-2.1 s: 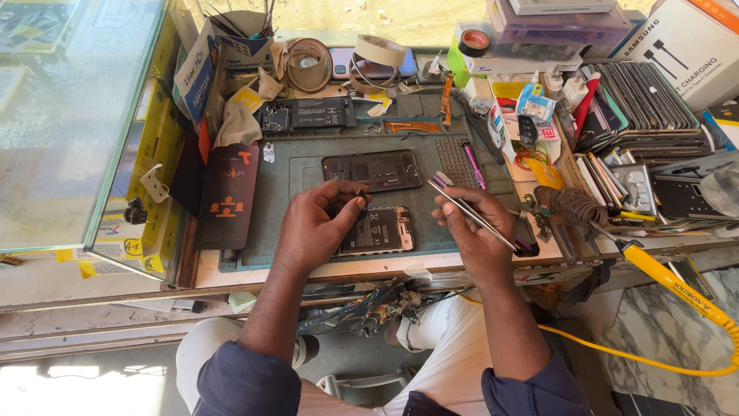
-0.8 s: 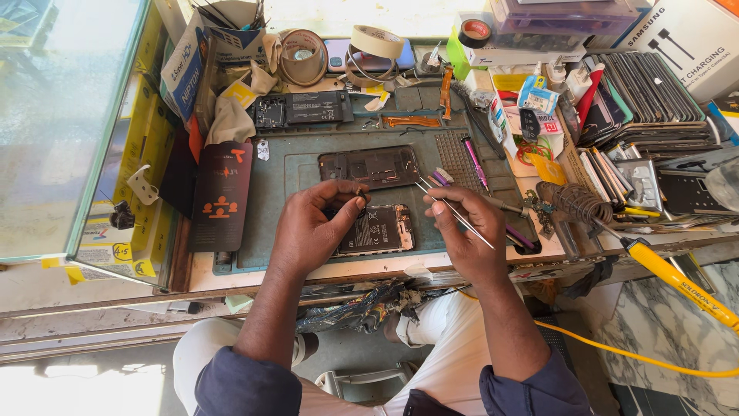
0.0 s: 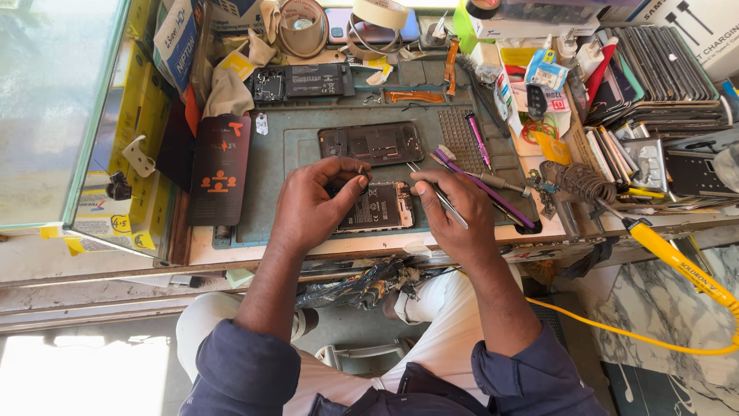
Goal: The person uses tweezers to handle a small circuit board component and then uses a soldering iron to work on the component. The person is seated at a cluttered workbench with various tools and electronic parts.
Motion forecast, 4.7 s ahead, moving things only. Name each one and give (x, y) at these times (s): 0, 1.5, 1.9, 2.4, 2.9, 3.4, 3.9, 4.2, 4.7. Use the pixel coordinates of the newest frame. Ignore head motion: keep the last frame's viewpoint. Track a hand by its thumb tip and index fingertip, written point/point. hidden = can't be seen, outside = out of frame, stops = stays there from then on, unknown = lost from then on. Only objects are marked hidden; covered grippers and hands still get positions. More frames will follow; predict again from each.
metal tweezers: (440, 196) (446, 216) (450, 223) (447, 229) (440, 236) (435, 240) (455, 227) (454, 239) (445, 247)
left hand: (362, 181)/(362, 169) (366, 183)/(364, 171) (373, 196)/(371, 181) (387, 215)/(386, 191) stops
right hand: (419, 185)/(418, 174) (429, 206)/(428, 192) (431, 216)/(427, 204) (427, 220)/(427, 209) (418, 226)/(423, 215) (416, 232)/(419, 224) (434, 219)/(435, 209) (432, 231)/(436, 226) (422, 236)/(429, 228)

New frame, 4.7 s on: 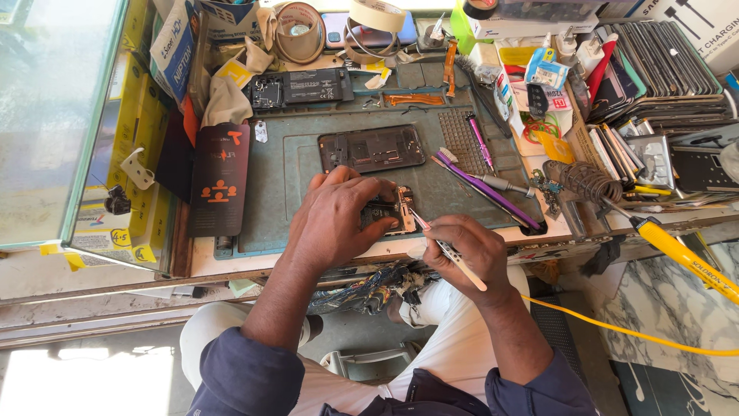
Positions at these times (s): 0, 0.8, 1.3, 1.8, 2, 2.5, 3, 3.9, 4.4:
metal tweezers: (449, 251) (441, 260) (441, 258) (447, 257) (442, 261) (469, 230) (459, 204) (484, 200) (490, 198)
small circuit board: (405, 208) (405, 208) (405, 208) (405, 208) (408, 209) (423, 200) (425, 199) (443, 209) (443, 209)
left hand: (390, 225)/(390, 199) (395, 228)/(391, 202) (395, 226)/(392, 199) (396, 227)/(393, 198) (396, 227)/(393, 198) (395, 227)/(393, 198) (395, 227)/(394, 193) (400, 227)/(393, 188) (397, 238)/(395, 177)
right hand: (426, 240)/(432, 232) (426, 247)/(424, 237) (426, 246)/(425, 238) (428, 246)/(431, 237) (427, 247)/(424, 240) (449, 229)/(451, 206) (429, 205)/(439, 191) (456, 197)/(458, 189) (468, 196)/(467, 185)

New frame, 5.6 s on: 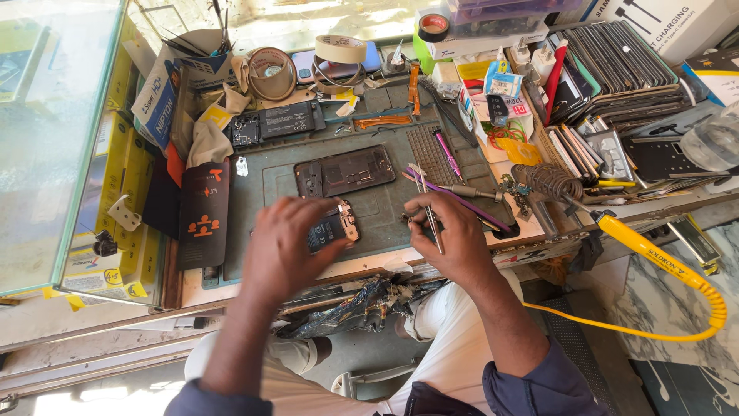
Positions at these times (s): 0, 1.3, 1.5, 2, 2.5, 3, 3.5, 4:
metal tweezers: (430, 214) (448, 206) (447, 209) (448, 211) (447, 212) (453, 209) (446, 212) (446, 214)
opened phone with exposed battery: (320, 231) (299, 240) stops
left hand: (345, 243)/(332, 201) (397, 237)/(393, 199) (393, 234)/(388, 195) (387, 225)/(380, 194) (388, 227)/(382, 197) (387, 224)/(387, 211) (385, 223)/(385, 213) (390, 229)/(386, 209)
right hand: (413, 226)/(413, 205) (416, 220)/(427, 195) (417, 218)/(425, 198) (420, 217)/(426, 205) (419, 217)/(425, 206) (425, 215)/(431, 201) (415, 231)/(423, 203) (415, 232)/(424, 208)

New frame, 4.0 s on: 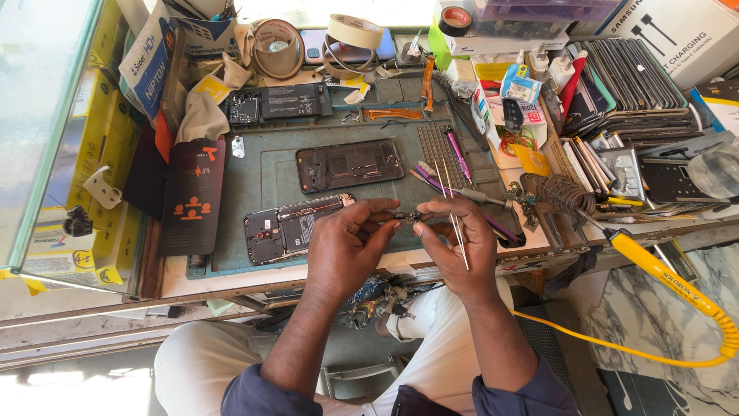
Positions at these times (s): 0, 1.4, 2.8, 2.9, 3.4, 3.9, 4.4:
metal tweezers: (454, 216) (435, 225) (429, 234) (429, 234) (432, 233) (441, 230) (442, 231)
left hand: (396, 226)/(393, 205) (402, 232)/(398, 219) (392, 222)/(391, 222) (393, 221)/(391, 221) (393, 222)/(390, 218) (392, 229)/(397, 217) (394, 231)/(398, 217)
right hand: (419, 231)/(432, 207) (412, 228)/(409, 220) (404, 231)/(405, 229) (404, 232)/(405, 230) (405, 230)/(408, 227) (411, 231)/(418, 221) (413, 229)/(418, 220)

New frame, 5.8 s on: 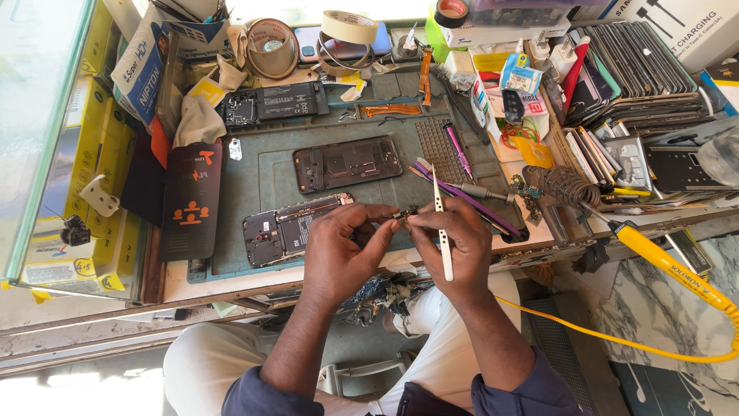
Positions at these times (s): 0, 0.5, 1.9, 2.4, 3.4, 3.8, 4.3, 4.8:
metal tweezers: (441, 225) (433, 228) (448, 219) (448, 218) (446, 219) (471, 218) (443, 207) (440, 194)
right hand: (409, 227)/(414, 217) (407, 229)/(407, 219) (411, 232)/(426, 210) (412, 230)/(426, 213) (417, 227)/(424, 211) (499, 215)/(454, 197) (437, 209)/(436, 192) (435, 202)/(433, 183)

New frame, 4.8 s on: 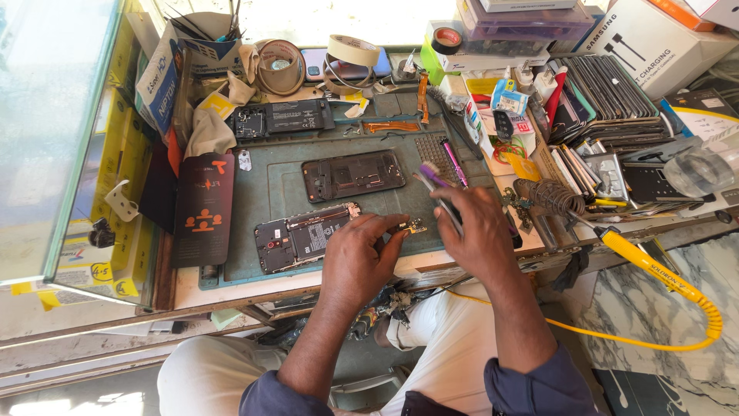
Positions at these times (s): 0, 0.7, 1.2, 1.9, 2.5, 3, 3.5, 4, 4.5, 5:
yellow soldering iron: (634, 253) (634, 253) (637, 254) (665, 251) (605, 240) (564, 187) (544, 191) (539, 199) (527, 195) (524, 193)
right hand: (438, 211)/(437, 193) (501, 245)/(500, 238) (597, 229)/(606, 222) (643, 222)/(645, 233) (583, 238)/(595, 215) (554, 182)/(543, 173) (548, 185)/(523, 198) (544, 188)/(517, 205) (530, 185)/(508, 205) (525, 180)/(507, 199)

